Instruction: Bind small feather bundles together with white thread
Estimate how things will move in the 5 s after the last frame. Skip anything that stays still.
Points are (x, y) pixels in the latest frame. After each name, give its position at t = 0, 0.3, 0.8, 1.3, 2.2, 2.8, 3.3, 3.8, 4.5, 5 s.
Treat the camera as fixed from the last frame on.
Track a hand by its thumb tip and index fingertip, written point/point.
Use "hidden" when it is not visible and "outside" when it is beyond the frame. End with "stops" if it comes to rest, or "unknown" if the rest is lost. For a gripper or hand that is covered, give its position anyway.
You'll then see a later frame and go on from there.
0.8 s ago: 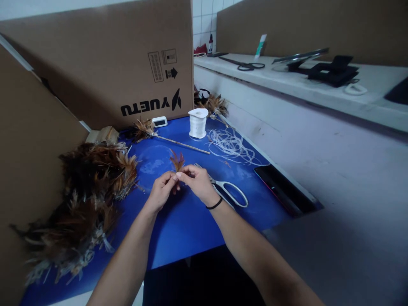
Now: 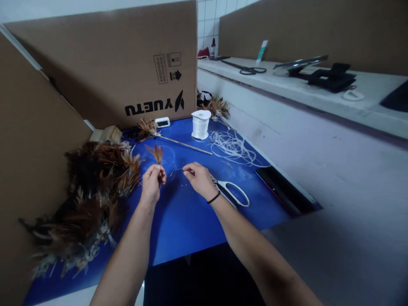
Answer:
small brown feather bundle: (157, 156) (151, 155) (170, 160) (169, 161) (189, 184) (177, 161) (174, 160) (173, 162) (186, 167) (172, 159)
left hand: (161, 166)/(162, 170) (157, 166)/(158, 169) (170, 170)/(172, 175) (169, 170)/(172, 175) (186, 189)/(187, 195) (175, 172)/(178, 178) (173, 173)/(177, 177) (172, 175)/(175, 180) (182, 178)/(185, 182) (174, 171)/(176, 174)
right hand: (186, 171)/(182, 170) (178, 169)/(176, 169) (182, 168)/(180, 170) (179, 171)/(175, 171) (185, 176)/(186, 181) (181, 171)/(181, 173) (178, 168)/(181, 170) (176, 173)/(178, 175) (184, 171)/(186, 173) (178, 168)/(180, 169)

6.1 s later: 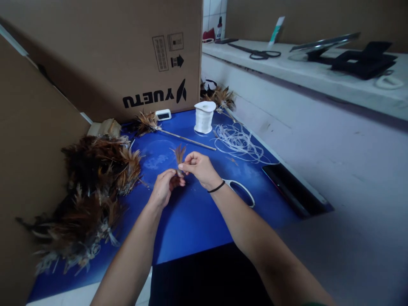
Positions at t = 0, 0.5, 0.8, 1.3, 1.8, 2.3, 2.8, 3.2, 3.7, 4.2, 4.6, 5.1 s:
small brown feather bundle: (180, 159) (179, 162) (175, 163) (175, 163) (176, 162) (177, 162) (174, 161) (171, 161) (174, 166) (170, 161) (169, 160) (171, 157)
left hand: (177, 171)/(182, 175) (183, 172)/(178, 171) (181, 172)/(175, 170) (181, 172)/(175, 170) (181, 172)/(180, 168) (183, 173)/(182, 168) (180, 173)/(180, 167) (178, 171)/(179, 167) (181, 171)/(179, 171) (175, 169)/(176, 169) (176, 170)/(178, 168) (178, 172)/(181, 168)

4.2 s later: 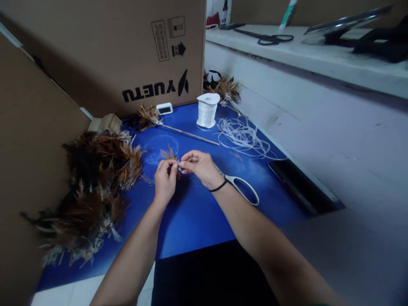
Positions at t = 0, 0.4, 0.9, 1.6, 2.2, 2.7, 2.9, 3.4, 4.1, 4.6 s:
small brown feather bundle: (171, 156) (170, 155) (172, 152) (174, 156) (183, 167) (186, 170) (185, 171) (181, 166) stops
left hand: (177, 164)/(178, 165) (177, 166)/(179, 164) (179, 168)/(183, 164) (179, 163)/(175, 161) (183, 166)/(178, 164) (188, 168)/(183, 168) (189, 168)/(184, 169) (183, 165)/(179, 165) stops
right hand: (179, 163)/(183, 161) (179, 161)/(185, 160) (180, 161)/(186, 160) (181, 160)/(187, 157) (186, 163)/(189, 158) (187, 164)/(187, 159) (187, 166)/(185, 161) (181, 169)/(182, 163) (185, 169)/(181, 168) (185, 169)/(182, 169)

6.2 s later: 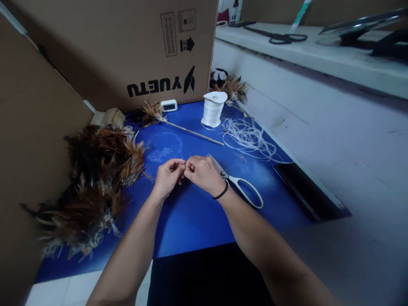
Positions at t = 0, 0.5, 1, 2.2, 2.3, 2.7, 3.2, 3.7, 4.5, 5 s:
right hand: (189, 167)/(188, 171) (186, 165)/(184, 167) (187, 164)/(185, 163) (184, 166)/(186, 166) (184, 166)/(186, 166) (184, 165)/(186, 166) (184, 169)/(186, 169) (184, 168)/(186, 169) (183, 167)/(184, 166) (182, 167)/(183, 168)

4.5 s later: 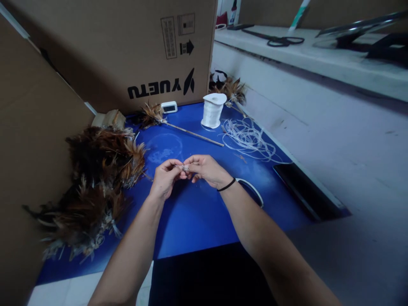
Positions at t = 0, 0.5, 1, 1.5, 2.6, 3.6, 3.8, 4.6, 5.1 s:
small brown feather bundle: (184, 168) (183, 169) (183, 169) (184, 167) (183, 163) (182, 161) (182, 160) (181, 148) (177, 148)
right hand: (184, 168)/(184, 167) (183, 168)/(183, 169) (183, 167)/(185, 170) (184, 167)/(186, 168) (186, 162)/(188, 162) (185, 156)/(186, 159) (187, 155)/(188, 160) (187, 161)/(182, 163) (192, 157)/(189, 152)

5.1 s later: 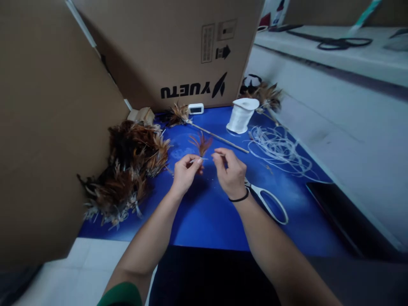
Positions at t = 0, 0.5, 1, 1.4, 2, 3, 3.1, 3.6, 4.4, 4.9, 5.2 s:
small brown feather bundle: (201, 146) (173, 185) (118, 192) (121, 192) hidden hidden hidden hidden hidden hidden hidden
left hand: (202, 159)/(201, 160) (170, 204)/(171, 202) (126, 204)/(126, 204) (129, 203)/(122, 203) (161, 170)/(156, 166) (157, 167)/(155, 167) (158, 169)/(155, 167) (157, 170)/(156, 167) stops
right hand: (216, 156)/(213, 151) (215, 157)/(212, 153) (215, 156)/(211, 155) (215, 157)/(211, 155) (213, 158)/(210, 158) (204, 165)/(200, 166) (197, 171)/(193, 171) (165, 165)/(158, 164) (164, 165)/(159, 166) (161, 169)/(157, 168) (161, 169)/(160, 169)

